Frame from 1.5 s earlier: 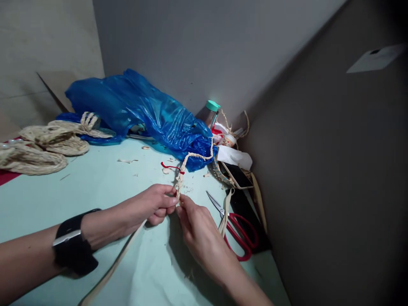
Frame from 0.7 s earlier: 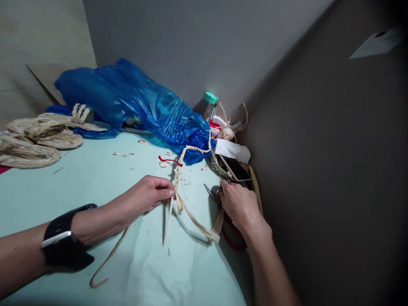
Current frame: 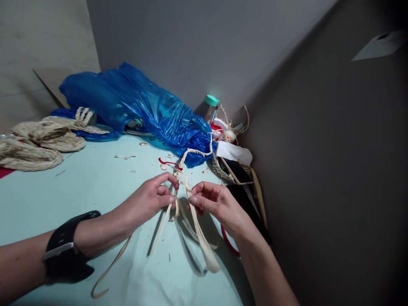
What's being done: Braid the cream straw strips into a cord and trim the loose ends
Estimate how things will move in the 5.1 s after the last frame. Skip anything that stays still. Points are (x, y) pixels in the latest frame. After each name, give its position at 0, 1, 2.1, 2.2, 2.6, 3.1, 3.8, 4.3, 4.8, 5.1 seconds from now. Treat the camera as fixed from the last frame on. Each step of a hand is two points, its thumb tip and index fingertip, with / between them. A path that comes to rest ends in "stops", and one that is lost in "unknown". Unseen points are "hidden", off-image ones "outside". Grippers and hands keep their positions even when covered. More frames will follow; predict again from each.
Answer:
loose cream straw strip: (200, 231) (192, 229) (190, 236) (183, 232) (204, 252) (179, 242) (189, 245) (175, 254) (172, 258) (169, 263)
left hand: (181, 199)/(178, 189) (182, 199)/(181, 202) (180, 200)/(180, 204) (179, 202)/(179, 205) (176, 202)/(177, 205) (178, 203)/(177, 207) (180, 196)/(183, 183) (183, 199)/(180, 185) (184, 200)/(180, 188) (180, 202)/(178, 194)
right hand: (188, 198)/(193, 200) (183, 196)/(185, 204) (191, 189)/(193, 193) (202, 188)/(204, 194) unknown

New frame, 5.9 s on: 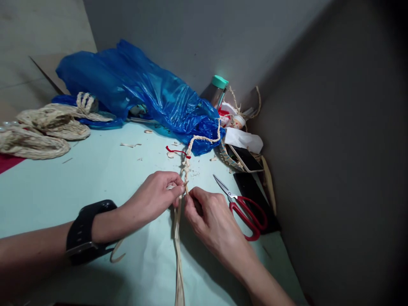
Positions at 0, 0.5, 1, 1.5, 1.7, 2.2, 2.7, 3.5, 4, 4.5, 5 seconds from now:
loose cream straw strip: (178, 247) (195, 272) (197, 251) (215, 251) (220, 259) (216, 252) (207, 258) hidden hidden hidden hidden
left hand: (182, 189)/(182, 196) (187, 189)/(185, 194) (191, 185)/(189, 190) (187, 187)/(183, 185) (185, 188)/(181, 182) (185, 188)/(184, 182) (174, 192)/(169, 204) (187, 183)/(188, 188) (183, 193)/(178, 197) (182, 196)/(169, 204) (183, 194)/(174, 202)
right hand: (189, 198)/(195, 214) (185, 206)/(181, 207) (187, 191)/(187, 185) (181, 193)/(178, 203) (181, 192)/(180, 207) (182, 187)/(181, 200) (180, 187)/(179, 200) (182, 188)/(175, 198) (188, 204)/(181, 208) (185, 210)/(180, 216) (189, 194)/(188, 205)

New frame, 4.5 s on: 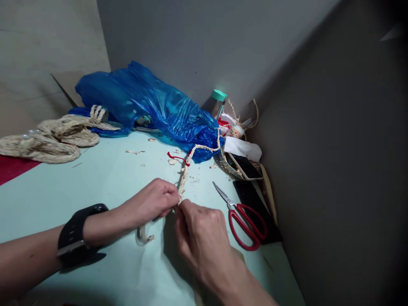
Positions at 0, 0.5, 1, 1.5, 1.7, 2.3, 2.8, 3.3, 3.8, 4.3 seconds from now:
left hand: (181, 201)/(169, 208) (182, 198)/(173, 206) (184, 198)/(173, 209) (177, 197)/(167, 210) (177, 199)/(163, 212) (172, 219)/(173, 224) (171, 224)/(172, 231) (186, 192)/(179, 198) (186, 192)/(179, 200) (182, 196)/(180, 199)
right hand: (183, 214)/(178, 221) (187, 198)/(186, 209) (180, 195)/(181, 207) (181, 195)/(180, 215) (181, 192)/(177, 210) (178, 195)/(177, 216) (183, 192)/(174, 208) (184, 192)/(179, 212) (180, 194)/(169, 209) (184, 210)/(178, 213)

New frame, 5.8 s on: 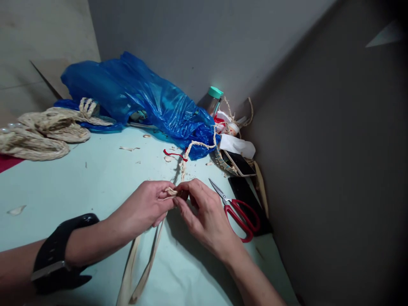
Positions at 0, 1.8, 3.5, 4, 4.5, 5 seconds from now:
red-handled scissors: (236, 211) hidden hidden (234, 205) (228, 191) (228, 191)
left hand: (183, 201)/(177, 205) (187, 196)/(192, 201) (184, 203)/(190, 203) (186, 200)/(185, 190) (186, 196)/(187, 190) (184, 202)/(180, 200)

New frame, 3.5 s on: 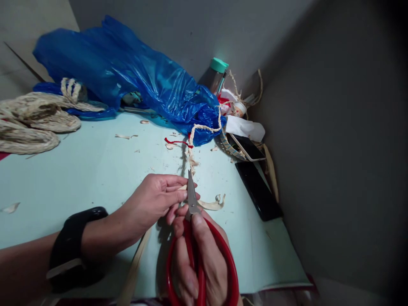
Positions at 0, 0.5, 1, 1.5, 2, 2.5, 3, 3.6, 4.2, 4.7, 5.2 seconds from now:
braided cream straw cord: (190, 161) (191, 163) (191, 160) (190, 162) (195, 164) (195, 165) (194, 165) (193, 164) (192, 164) (187, 168) (188, 169)
red-handled scissors: hidden (244, 192) (237, 178) stops
left hand: (191, 192)/(197, 192) (193, 189)/(190, 179) (193, 186)/(193, 179) (191, 191)/(187, 189) (187, 187)/(185, 194) (188, 190)/(179, 203) (189, 189)/(181, 201) (191, 200)/(179, 225) (194, 188)/(189, 182) (191, 196)/(186, 200) (192, 196)/(183, 204)

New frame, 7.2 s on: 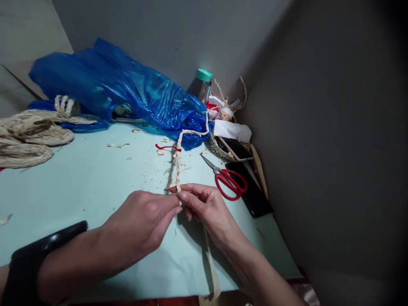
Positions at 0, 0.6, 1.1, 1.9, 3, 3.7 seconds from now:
left hand: (177, 208)/(180, 221) (183, 190)/(180, 192) (180, 193)/(174, 202) (180, 196)/(174, 201) (183, 195)/(179, 196) (179, 192)/(176, 196)
right hand: (177, 193)/(169, 195) (175, 195)/(167, 198) (182, 196)/(183, 195) (181, 204)/(177, 203) (192, 193)/(187, 198) (233, 183)/(226, 179)

